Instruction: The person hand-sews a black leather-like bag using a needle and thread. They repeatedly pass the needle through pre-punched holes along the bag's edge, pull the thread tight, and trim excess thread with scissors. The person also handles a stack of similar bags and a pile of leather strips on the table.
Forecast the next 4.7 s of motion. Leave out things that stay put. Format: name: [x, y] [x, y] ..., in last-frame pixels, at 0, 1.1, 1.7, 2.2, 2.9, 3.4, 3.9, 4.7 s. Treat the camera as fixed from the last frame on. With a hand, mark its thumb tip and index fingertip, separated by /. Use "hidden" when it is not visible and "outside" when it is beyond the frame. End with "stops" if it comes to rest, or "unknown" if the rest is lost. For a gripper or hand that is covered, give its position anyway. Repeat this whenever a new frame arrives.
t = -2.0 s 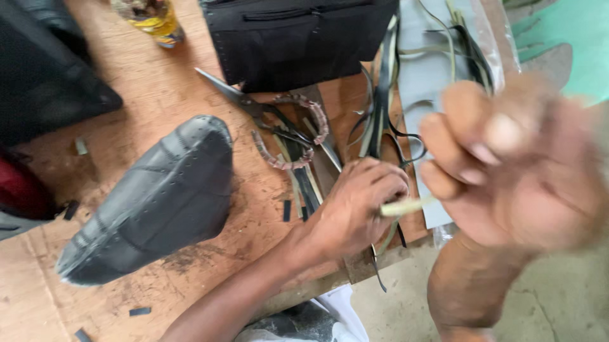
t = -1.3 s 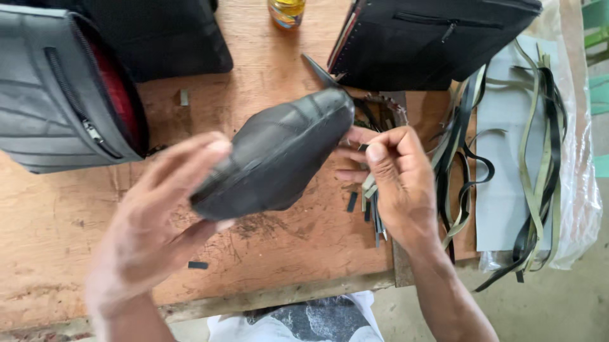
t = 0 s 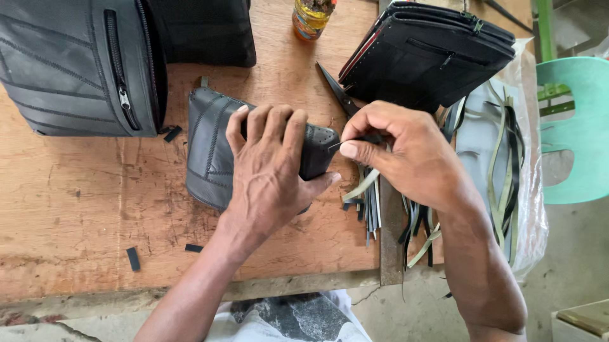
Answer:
black leather pouch with punched holes: [249, 152] [243, 155] [241, 154] [236, 157] [242, 162] [255, 177] [262, 144] [245, 128]
thin black and olive leather strip: [366, 181] [348, 146] [346, 151] [368, 161] [330, 185] [325, 234] [327, 212] [309, 193]
left hand: [335, 180]/[303, 113] [330, 182]/[305, 110] [318, 164]/[317, 131] [318, 177]/[322, 147] [316, 196]/[322, 166] [323, 259]/[303, 189] [313, 206]/[313, 157] [304, 207]/[299, 151]
right hand: [341, 149]/[348, 140] [334, 168]/[341, 141] [340, 157]/[346, 138] [337, 172]/[347, 162] [332, 178]/[338, 178] [336, 236]/[341, 221] [327, 205]/[344, 196] [325, 191]/[345, 191]

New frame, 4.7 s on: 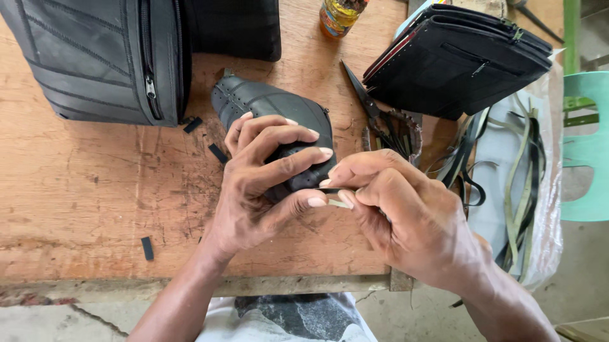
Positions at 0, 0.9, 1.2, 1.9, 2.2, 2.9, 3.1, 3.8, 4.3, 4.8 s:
black leather pouch with punched holes: [276, 128] [283, 136] [282, 136] [282, 147] [282, 149] [287, 150] [289, 151] [278, 164] [344, 221] [384, 199]
thin black and olive leather strip: [335, 198] [326, 181] [319, 189] [311, 198] [307, 202] [311, 212] [311, 208] [292, 160] [373, 218] [340, 241]
left hand: [327, 211]/[325, 155] [308, 214]/[313, 174] [309, 225]/[309, 180] [300, 226]/[295, 182] [295, 229]/[290, 192] [290, 231]/[286, 198] [295, 236]/[291, 204] [252, 198]/[241, 179] [302, 197]/[315, 174] [302, 135]/[317, 98]
right hand: [350, 197]/[373, 198] [333, 176]/[340, 172] [328, 188]/[336, 181] [321, 192]/[328, 183] [313, 197]/[320, 187] [325, 212]/[333, 204] [324, 203]/[330, 194] [344, 139]/[343, 141] [323, 208]/[318, 200] [336, 195]/[332, 183]

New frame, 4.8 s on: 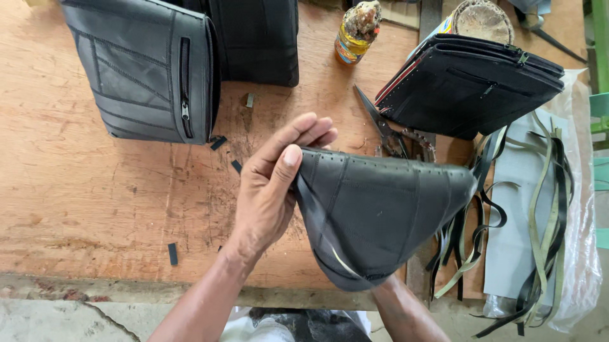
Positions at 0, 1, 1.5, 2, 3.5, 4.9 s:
black leather pouch with punched holes: [381, 209] [364, 258] [371, 262] [376, 261] [293, 202] [296, 213]
thin black and olive leather strip: [333, 247] [286, 252] hidden hidden [256, 195] [298, 191]
scissors with wrapped handles: [392, 136] [392, 136] [392, 136] [392, 136] [394, 136] [399, 211]
left hand: [294, 150]/[310, 117] [282, 170]/[328, 163] [274, 181]/[324, 174] [279, 183]/[321, 183] [283, 182]/[251, 175] [299, 208]/[284, 204]
right hand: [339, 207]/[336, 196] [342, 238]/[335, 223] [332, 240]/[327, 223] [332, 237]/[328, 218] [393, 164]/[415, 161] [410, 241]/[426, 216]

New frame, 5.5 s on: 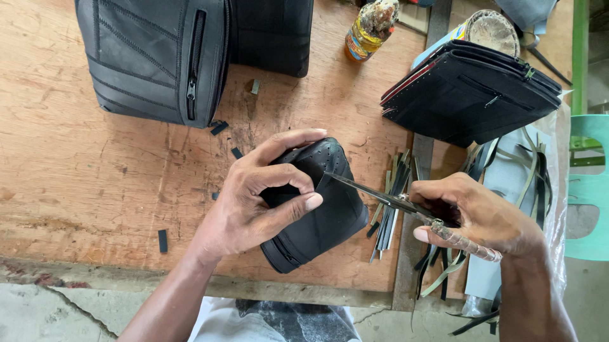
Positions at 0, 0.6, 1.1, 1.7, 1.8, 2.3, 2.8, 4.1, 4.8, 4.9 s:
black leather pouch with punched holes: [312, 204] [316, 198] [307, 199] [307, 200] [309, 198] [318, 153] [304, 191] [294, 229] [302, 214] [306, 209]
thin black and olive leather strip: [320, 183] [313, 173] [315, 165] [400, 253] [385, 242] [327, 244] [359, 233] [362, 187] [388, 175] [387, 173]
scissors with wrapped handles: [414, 209] [371, 140] [364, 130] stops
left hand: [318, 205]/[308, 198] [315, 188]/[300, 178] [311, 183]/[296, 173] [296, 153]/[285, 125] [291, 148]/[281, 127] [329, 148]/[268, 65] [309, 215]/[322, 122] [327, 241]/[339, 165] [320, 239]/[343, 152] [325, 243]/[347, 142]
right hand: [415, 238]/[429, 219] [368, 160]/[393, 152] [318, 176]/[325, 155] [405, 191]/[403, 188] [386, 200]/[384, 198] [333, 180]/[341, 156] [346, 188]/[348, 168] [359, 195]/[365, 170] [362, 206]/[368, 171] [364, 203]/[370, 169]

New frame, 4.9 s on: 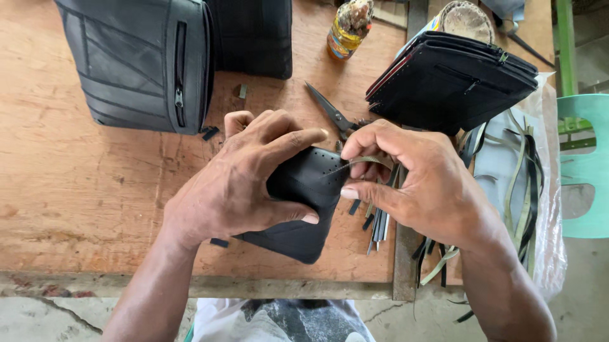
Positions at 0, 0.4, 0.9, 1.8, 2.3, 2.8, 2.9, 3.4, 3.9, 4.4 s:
black leather pouch with punched holes: [290, 199] [294, 210] [291, 192] [258, 168] [249, 171] [247, 166] [247, 165] [245, 167] [249, 169] [253, 168]
thin black and olive leather strip: [366, 160] [377, 171] [362, 163] [343, 191] [328, 162] [326, 175] [321, 203] [295, 213] [314, 170] [311, 169]
left hand: [312, 232]/[326, 132] [324, 212]/[319, 159] [311, 206]/[312, 155] [280, 221]/[284, 181] [272, 228]/[279, 190] [267, 231]/[269, 188] [267, 230]/[269, 186] [267, 229]/[269, 179] [261, 236]/[271, 188] [262, 237]/[270, 193]
right hand: [347, 191]/[350, 157] [347, 180]/[349, 171] [344, 167]/[342, 161] [314, 200]/[329, 187] [306, 175]/[315, 170] [292, 186]/[303, 179] [292, 199]/[306, 194] [289, 223]/[298, 213] [287, 190]/[305, 181] [284, 192]/[298, 184]

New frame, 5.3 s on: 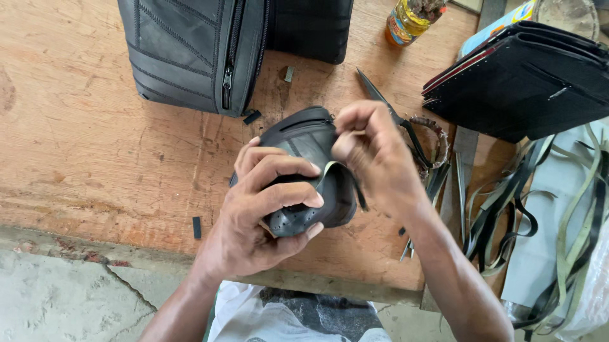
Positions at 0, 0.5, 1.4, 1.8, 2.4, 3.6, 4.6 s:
black leather pouch with punched holes: [300, 171] [397, 209] [391, 243] [397, 249] [402, 258] [326, 210] [328, 222]
thin black and olive leather strip: [338, 167] [376, 230] [332, 230] [334, 233] [314, 243] [315, 229] [324, 245]
scissors with wrapped handles: [404, 128] [404, 128] [404, 128] [404, 128] [404, 128] [399, 136] [447, 244]
left hand: [315, 230]/[316, 200] [322, 209]/[348, 136] [329, 172]/[384, 146] [339, 168]/[384, 141] [384, 204]/[425, 186] [337, 175]/[318, 145] [363, 201]/[329, 146]
right hand: [333, 151]/[339, 137] [411, 188]/[402, 176] [386, 234]/[375, 214] [391, 230]/[381, 205] [391, 225]/[383, 195] [400, 162]/[409, 153] [452, 277]/[457, 259]

